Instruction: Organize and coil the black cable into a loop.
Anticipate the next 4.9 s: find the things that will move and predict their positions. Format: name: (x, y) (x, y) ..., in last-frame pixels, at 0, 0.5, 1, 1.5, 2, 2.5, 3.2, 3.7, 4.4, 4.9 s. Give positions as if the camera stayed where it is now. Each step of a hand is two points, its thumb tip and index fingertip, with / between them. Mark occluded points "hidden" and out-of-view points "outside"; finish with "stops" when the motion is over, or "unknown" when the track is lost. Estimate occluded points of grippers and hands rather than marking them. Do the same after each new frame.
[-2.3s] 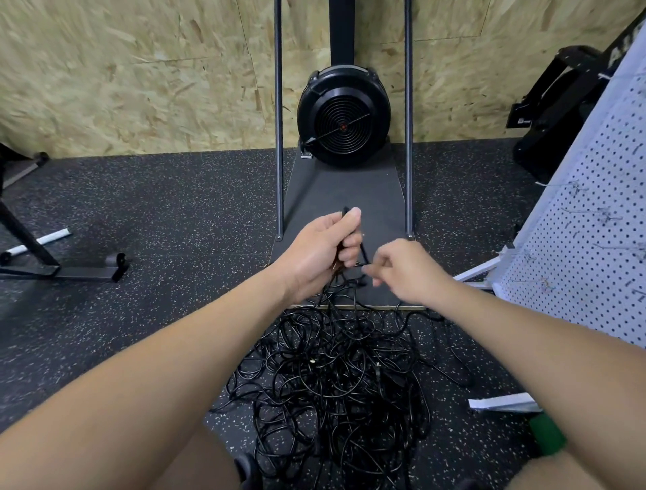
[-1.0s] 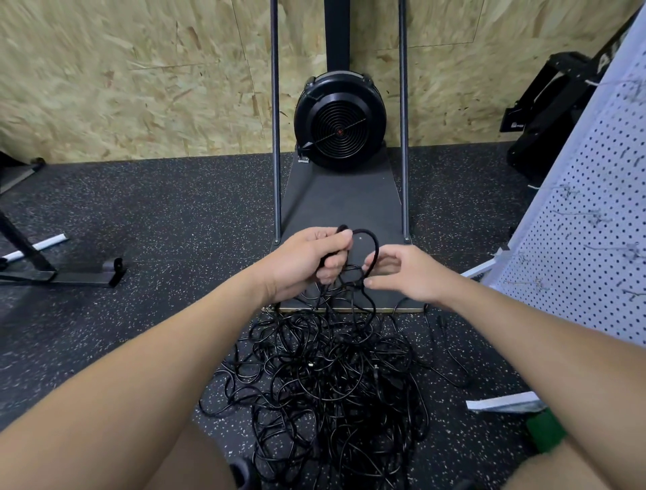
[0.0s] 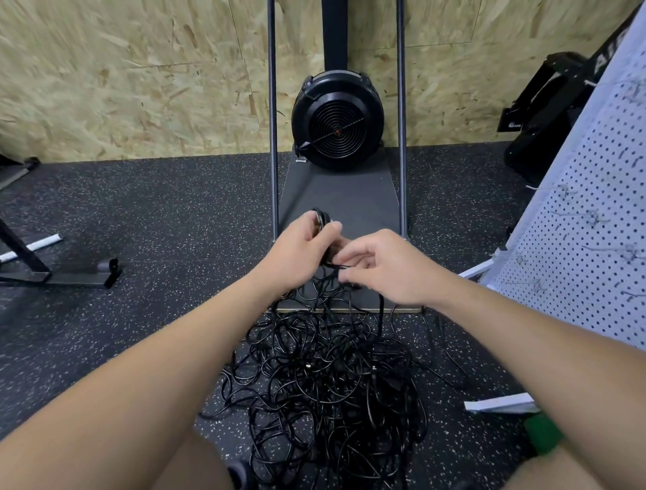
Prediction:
black power cable: (329, 251) (336, 259) (343, 256) (341, 246) (321, 230) (313, 247) (353, 259) (321, 236) (345, 268) (348, 269)
left hand: (337, 222)/(328, 239) (349, 248)/(340, 266) (344, 233)/(344, 252) (334, 215)/(336, 230) (306, 198)/(312, 210) (319, 226)/(324, 237) (359, 244)/(364, 254) (313, 208)/(313, 220) (360, 230)/(357, 277) (359, 249)/(356, 266)
right hand: (343, 277)/(337, 267) (352, 269)/(359, 248) (366, 246)/(373, 248) (350, 282)/(358, 256) (352, 300)/(351, 296) (347, 262)/(348, 274) (382, 266)/(368, 247) (374, 286)/(378, 288) (344, 269)/(370, 247) (372, 282)/(367, 253)

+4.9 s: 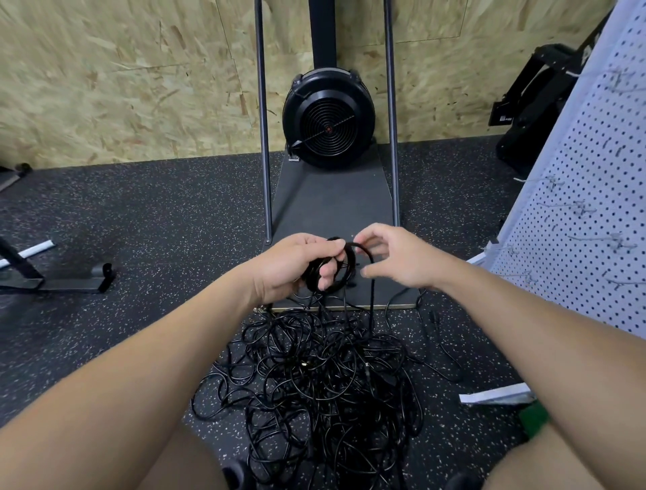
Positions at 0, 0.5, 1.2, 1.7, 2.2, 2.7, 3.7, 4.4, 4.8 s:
black power cable: (336, 266) (305, 235) (342, 277) (352, 264) (348, 267) (335, 262) (344, 288) (342, 271) (337, 271)
left hand: (345, 245)/(343, 262) (298, 203)/(302, 216) (346, 279)/(334, 279) (343, 258)/(340, 261) (351, 265)/(340, 257) (329, 247)/(328, 253) (344, 277)/(340, 266) (340, 254)/(332, 250) (333, 260)/(322, 251)
right hand: (360, 278)/(355, 249) (368, 274)/(365, 272) (334, 254)/(326, 241) (349, 229)/(354, 242) (351, 241)/(359, 253) (360, 234)/(359, 240) (370, 249)/(367, 259) (344, 255)/(331, 268) (357, 298)/(334, 273)

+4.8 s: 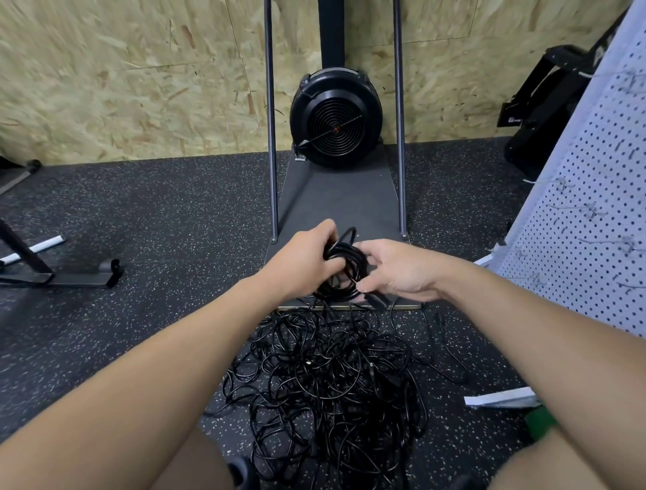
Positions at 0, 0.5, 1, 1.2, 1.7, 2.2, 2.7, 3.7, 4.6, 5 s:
black power cable: (344, 270) (332, 255) (338, 251) (349, 243) (350, 226) (347, 234) (356, 234) (355, 262) (361, 261) (399, 249)
left hand: (340, 259)/(330, 249) (338, 254)/(316, 246) (341, 234)/(340, 241) (343, 210)/(348, 238) (341, 206)/(337, 223) (336, 213)/(329, 221) (342, 216)/(337, 217) (358, 246)/(349, 256) (359, 221)/(359, 241) (385, 234)/(391, 233)
right hand: (364, 297)/(341, 272) (415, 262)/(394, 269) (384, 256)/(386, 263) (373, 249)/(366, 256) (371, 229)/(358, 233) (361, 229)/(348, 237) (357, 229)/(348, 235) (373, 277)/(359, 260) (362, 271)/(370, 252) (407, 243)/(403, 234)

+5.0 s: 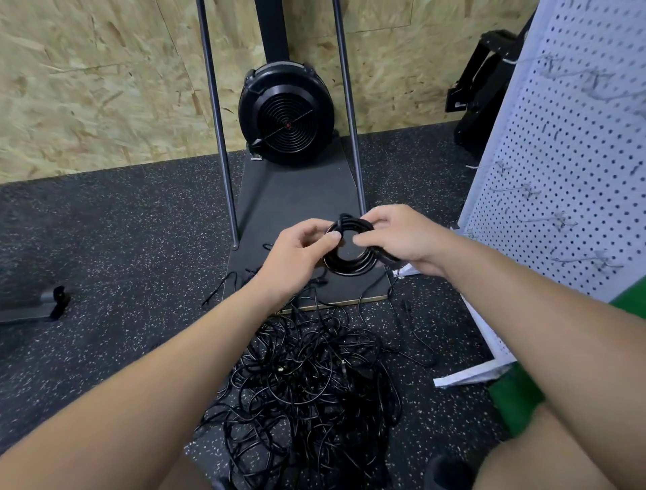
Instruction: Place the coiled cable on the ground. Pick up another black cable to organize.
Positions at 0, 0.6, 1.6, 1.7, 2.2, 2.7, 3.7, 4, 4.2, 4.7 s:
black power cable: (350, 249) (390, 287) (406, 297) (405, 295) (385, 293) stops
long black cable: hidden (398, 256) (394, 274) (391, 275) (361, 274) (361, 277) (276, 218) (279, 251) (271, 252) (271, 258)
left hand: (335, 235)/(341, 233) (382, 277)/(386, 275) (386, 290)/(387, 291) (382, 286)/(382, 287) (351, 283)/(355, 286) (357, 288)/(358, 293) (260, 222)/(256, 206) (296, 280)/(301, 265) (281, 268)/(289, 271) (273, 235)/(282, 241)
right hand: (357, 241)/(354, 233) (402, 287)/(398, 279) (415, 296)/(415, 289) (415, 298)/(414, 291) (394, 302)/(403, 284) (427, 325)/(419, 313) (291, 247)/(285, 260) (266, 240)/(282, 259) (262, 235)/(276, 246) (271, 298)/(275, 304)

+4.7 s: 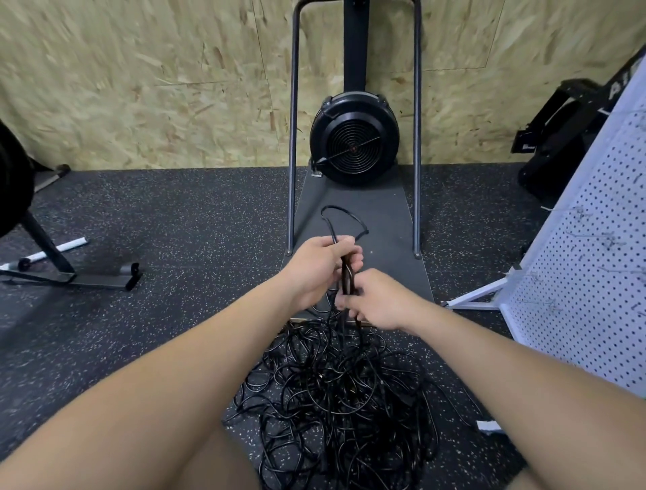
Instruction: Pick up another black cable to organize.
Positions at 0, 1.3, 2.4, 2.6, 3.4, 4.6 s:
left hand: (352, 244)/(356, 250) (352, 261)/(352, 261) (346, 250)/(343, 274) (340, 240)/(342, 253) (357, 293)/(361, 304) (359, 306)/(364, 304)
right hand: (340, 301)/(342, 307) (343, 309)/(342, 310) (360, 334)/(347, 304) (343, 326)/(338, 321) (351, 236)/(349, 248) (352, 224)/(344, 235)

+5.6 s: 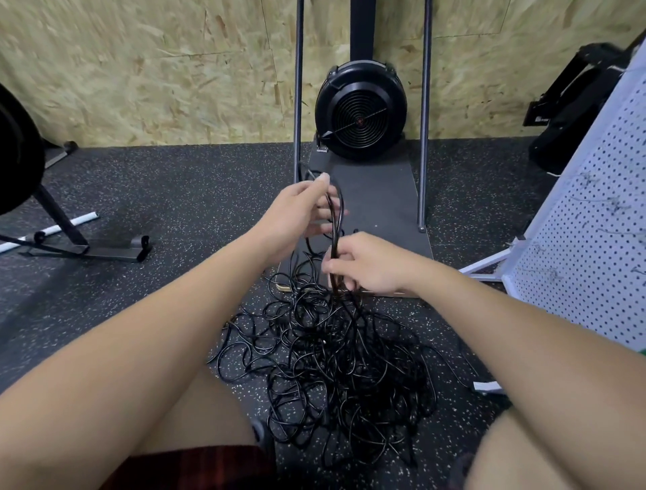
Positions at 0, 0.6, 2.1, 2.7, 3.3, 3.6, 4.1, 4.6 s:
long black cable: (336, 227) (356, 231) (357, 215) (341, 219) (358, 211) (370, 218) (354, 230) (337, 230)
left hand: (328, 184)/(337, 197) (358, 250)/(361, 251) (358, 245)/(368, 233) (341, 191)/(342, 213) (322, 219)/(310, 181) (369, 240)/(376, 225) (344, 203)/(352, 202) (317, 188)/(326, 183)
right hand: (324, 263)/(328, 272) (351, 184)/(349, 201) (362, 177)/(349, 184) (351, 291)/(342, 289) (370, 172)/(355, 176) (375, 169)/(363, 174) (376, 267)/(369, 267) (360, 286)/(363, 295)

